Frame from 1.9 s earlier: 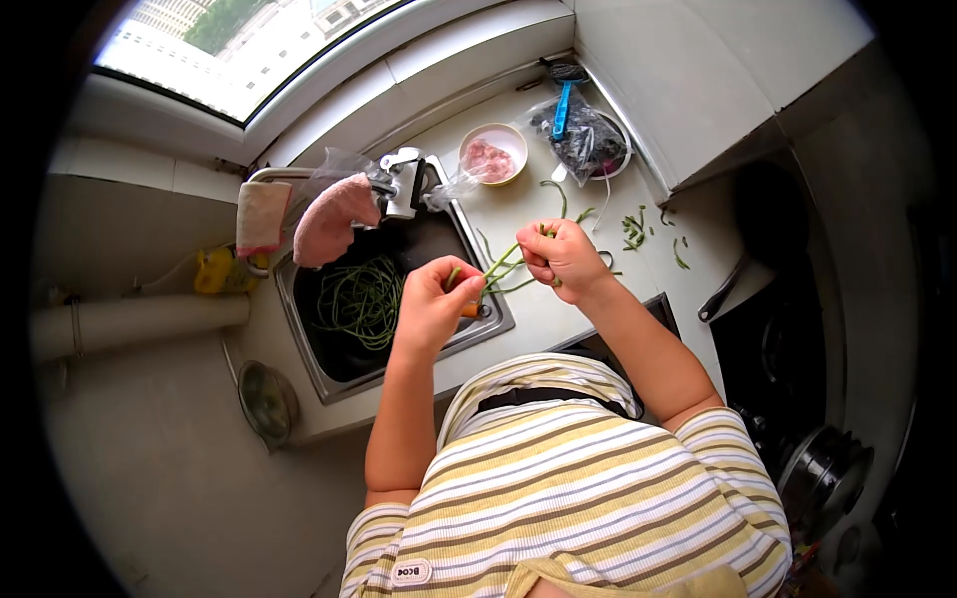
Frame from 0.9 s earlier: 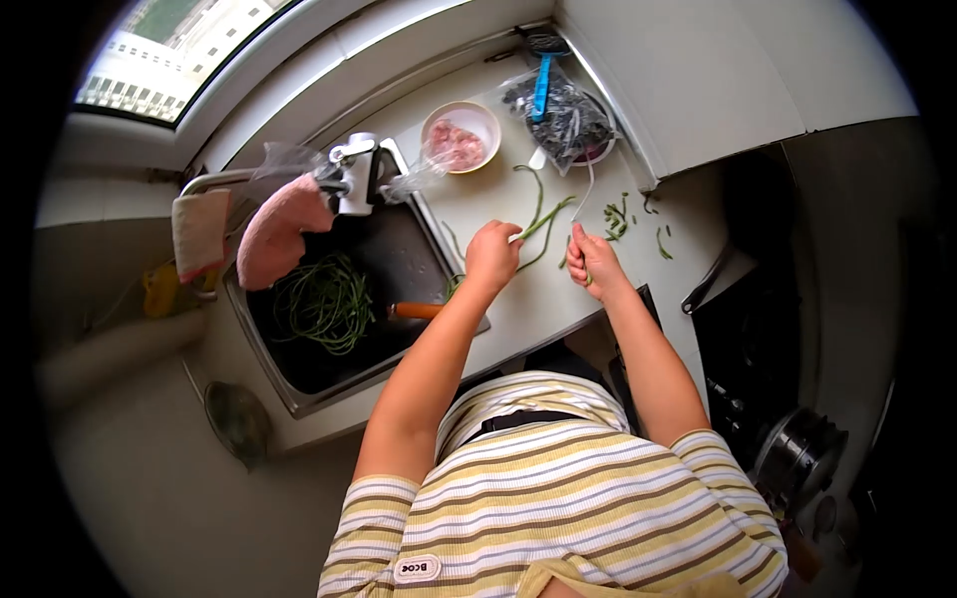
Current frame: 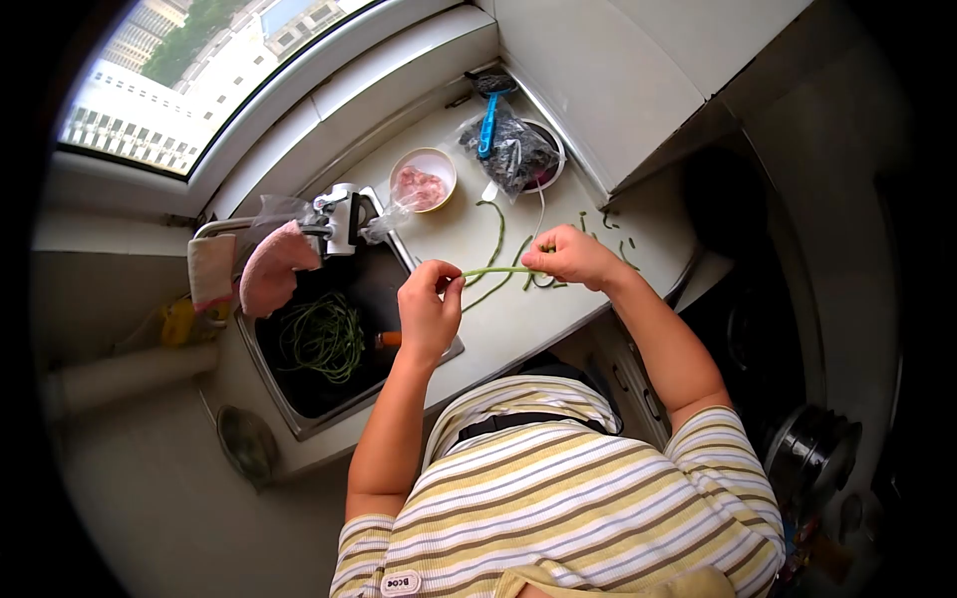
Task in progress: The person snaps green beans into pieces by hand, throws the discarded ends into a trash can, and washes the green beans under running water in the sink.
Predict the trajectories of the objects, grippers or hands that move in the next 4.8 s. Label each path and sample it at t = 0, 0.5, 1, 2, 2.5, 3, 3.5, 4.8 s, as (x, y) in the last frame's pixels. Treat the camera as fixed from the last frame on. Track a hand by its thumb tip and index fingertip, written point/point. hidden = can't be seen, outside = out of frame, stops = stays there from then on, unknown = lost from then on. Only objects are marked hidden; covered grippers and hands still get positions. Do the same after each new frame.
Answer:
long green bean: (481, 271) (443, 321) (427, 326) (381, 339) (379, 346) (436, 334) (424, 333) hidden
handful of green bean ends: (547, 251) (493, 275) (471, 289) (510, 302) (562, 294) (498, 322) (479, 301) hidden
left hand: (461, 280)/(455, 276) (455, 306)/(454, 292) (437, 310)/(436, 308) (227, 297)/(225, 296) (213, 330)/(219, 329) (429, 321)/(425, 320) (430, 327)/(435, 314) (520, 256)/(515, 251)
right hand: (522, 258)/(543, 272) (456, 291)/(477, 305) (441, 304)/(455, 306) (486, 333)/(491, 337) (543, 324)/(550, 328) (464, 318)/(482, 337) (453, 320)/(470, 334) (555, 258)/(558, 283)

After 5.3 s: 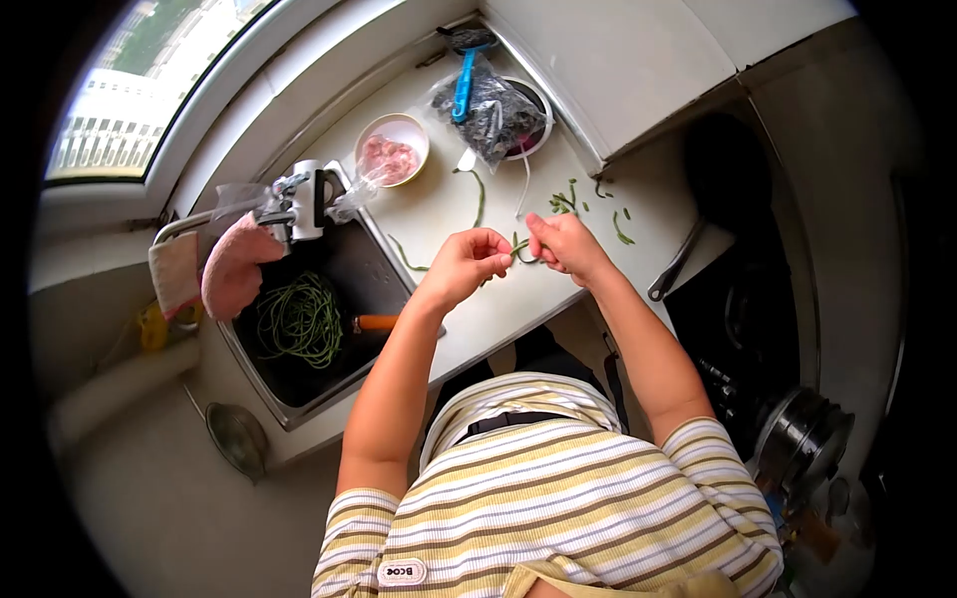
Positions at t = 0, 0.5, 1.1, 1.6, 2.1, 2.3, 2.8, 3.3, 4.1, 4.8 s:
thin long green bean: (505, 254) (435, 330) (320, 351) (305, 352) (306, 367) (311, 372) (391, 375) (281, 318) hidden hidden
curved long green bean: (478, 217) (478, 217) (478, 217) (478, 217) (478, 217) (478, 217) (478, 217) (478, 217) (453, 238) (364, 430)
handful of green bean ends: hidden (463, 283) (421, 309) (417, 334) (476, 358) (475, 349) (421, 318) (489, 295) (565, 244) (491, 322)
left hand: (510, 258)/(508, 258) (430, 275)/(430, 280) (280, 291)/(290, 292) (209, 297)/(215, 294) (196, 339)/(196, 330) (194, 353)/(195, 349) (400, 332)/(400, 330) (288, 317)/(272, 313) (458, 246)/(457, 245) (413, 352)/(424, 333)
right hand: (526, 226)/(537, 253) (432, 274)/(448, 280) (390, 281)/(380, 298) (389, 361)/(401, 373) (444, 359)/(459, 375) (439, 345)/(455, 360) (408, 332)/(416, 335) (471, 279)/(472, 291) (545, 226)/(540, 249) (452, 325)/(466, 343)

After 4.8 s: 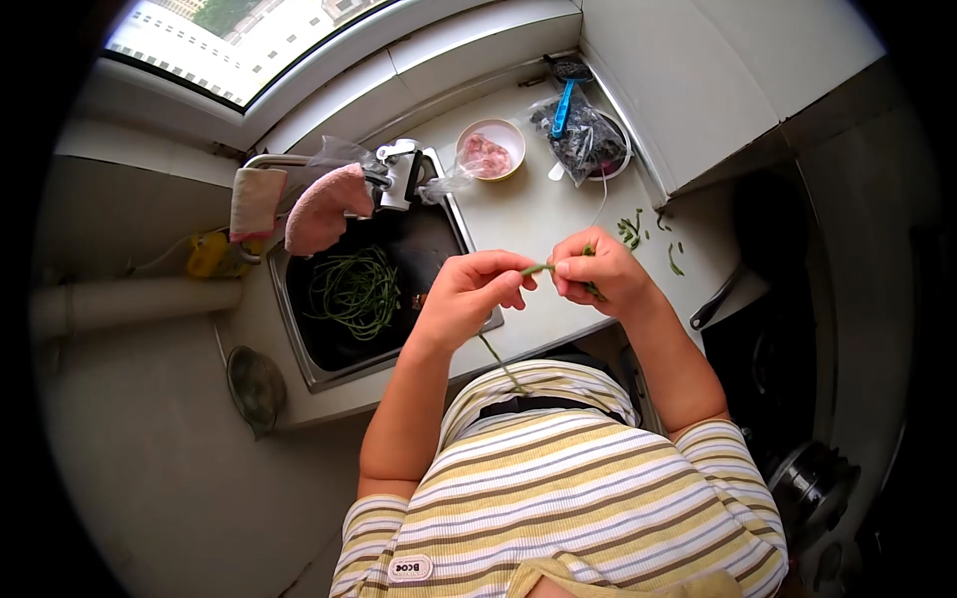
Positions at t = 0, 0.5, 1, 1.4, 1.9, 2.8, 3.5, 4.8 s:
curved long green bean: (484, 321) (441, 275) (463, 290) (471, 298) (467, 288) (516, 294) (376, 290) hidden
handful of green bean ends: (591, 272) (609, 278) (517, 318) (535, 331) (568, 327) (564, 280) (583, 290) (700, 268)
left hand: (524, 283)/(533, 272) (392, 228)/(407, 228) (382, 219)/(391, 218) (344, 231)/(355, 231) (308, 238)/(322, 241) (508, 296)/(510, 294) (364, 270)/(364, 267) (573, 256)/(569, 254)
right hand: (561, 267)/(564, 290) (567, 279)/(563, 297) (484, 300)/(475, 326) (511, 314)/(513, 349) (541, 297)/(536, 332) (533, 293)/(538, 305) (572, 262)/(574, 280) (692, 257)/(687, 268)

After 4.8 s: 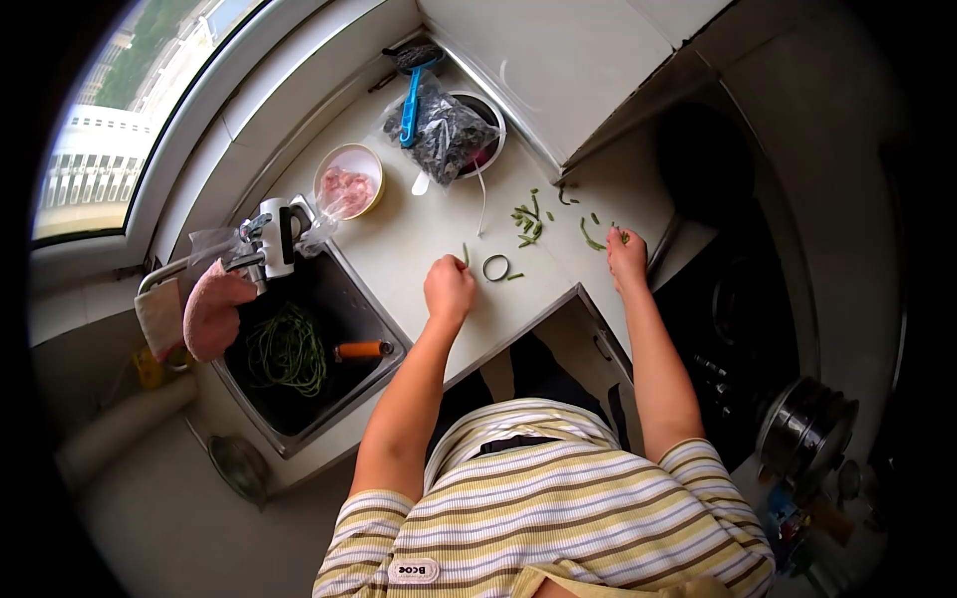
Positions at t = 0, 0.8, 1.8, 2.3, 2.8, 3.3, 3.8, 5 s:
handful of green bean ends: (624, 238) (528, 223) (540, 227) (537, 243) (525, 245) (519, 248) (517, 247) (494, 245)
small dark ring band: (496, 268) (492, 263) (443, 262) stops
left hand: (468, 270)/(463, 269) (495, 270)/(493, 254) (533, 227)/(533, 191) (530, 272)/(537, 235) (530, 307)/(509, 241) (507, 281)/(493, 235) (513, 277)/(494, 232) (492, 254)/(491, 236)
right hand: (611, 228)/(608, 241) (550, 209)/(554, 209) (590, 210)/(591, 203) (561, 236)/(556, 228) (543, 244)/(547, 229) (593, 241)/(597, 232) (535, 199)/(539, 194) (496, 229)/(498, 236)

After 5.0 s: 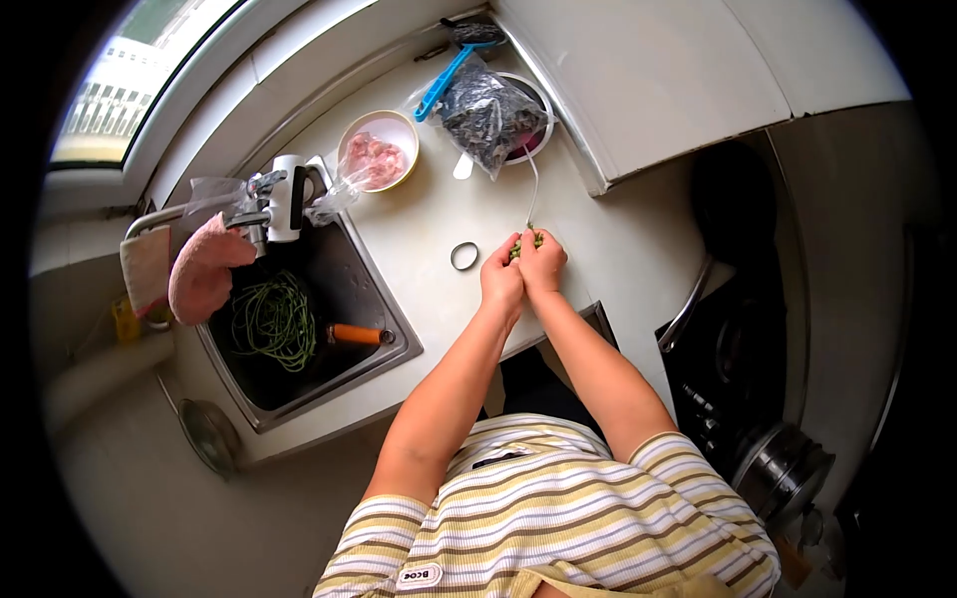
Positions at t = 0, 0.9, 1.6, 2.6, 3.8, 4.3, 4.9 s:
handful of green bean ends: (523, 247) (384, 549) (448, 574) (460, 540) (371, 438) hidden hidden
red trash can: hidden (449, 539) (449, 539) (449, 542) (358, 429) (349, 421) (349, 421)
left hand: (521, 257)/(521, 237) (389, 552)/(382, 551) (450, 577)/(449, 576) (465, 539)/(470, 539) (378, 442)/(374, 442) (387, 456)/(387, 447) (420, 425)/(423, 418)
right hand: (529, 231)/(529, 239) (377, 551)/(382, 547) (447, 574)/(449, 570) (448, 563)/(447, 558) (384, 446)/(386, 448) (372, 469)/(371, 468) (512, 270)/(538, 248)

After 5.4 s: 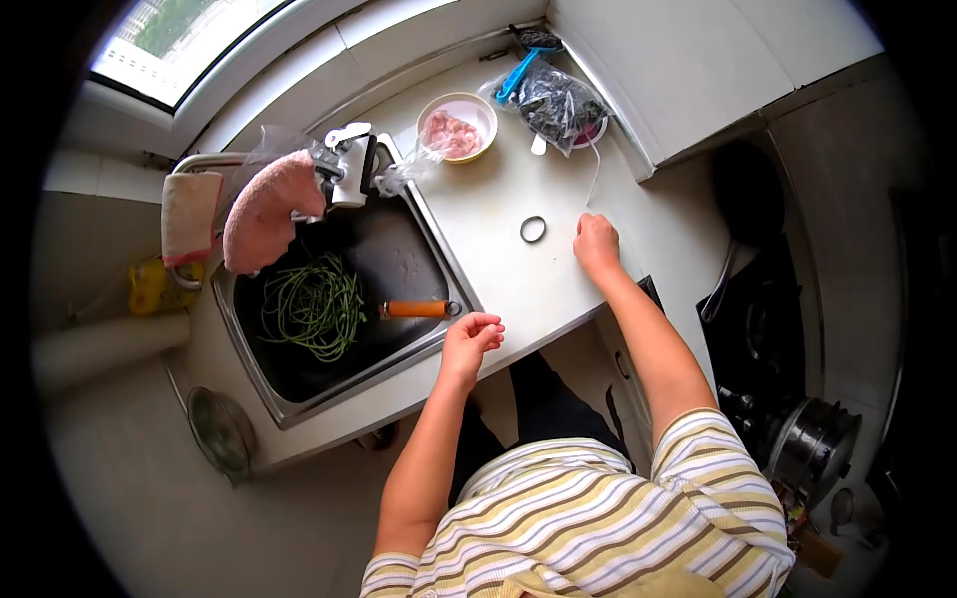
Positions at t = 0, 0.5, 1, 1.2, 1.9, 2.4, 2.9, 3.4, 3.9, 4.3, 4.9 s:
chrome faucet handle: (347, 135) (347, 135) (347, 135) (347, 135) hidden hidden hidden hidden (355, 144) (342, 155) (343, 142)
left hand: (495, 326)/(498, 320) (483, 286)/(506, 283) (451, 317)/(472, 315) (414, 355)/(437, 348) (341, 484)/(354, 474) (340, 480)/(341, 474) (332, 485)/(329, 476) (331, 478)/(334, 471) (301, 357)/(304, 350) (259, 321)/(249, 316) (261, 316)/(261, 306)
right hand: (584, 233)/(582, 232) (498, 308)/(496, 304) (555, 256)/(558, 258) (472, 322)/(478, 322) (360, 413)/(362, 412) (529, 239)/(525, 237) (335, 499)/(327, 499) (348, 340)/(348, 333) (336, 155)/(342, 144) (329, 175)/(326, 156) (347, 292)/(348, 286)

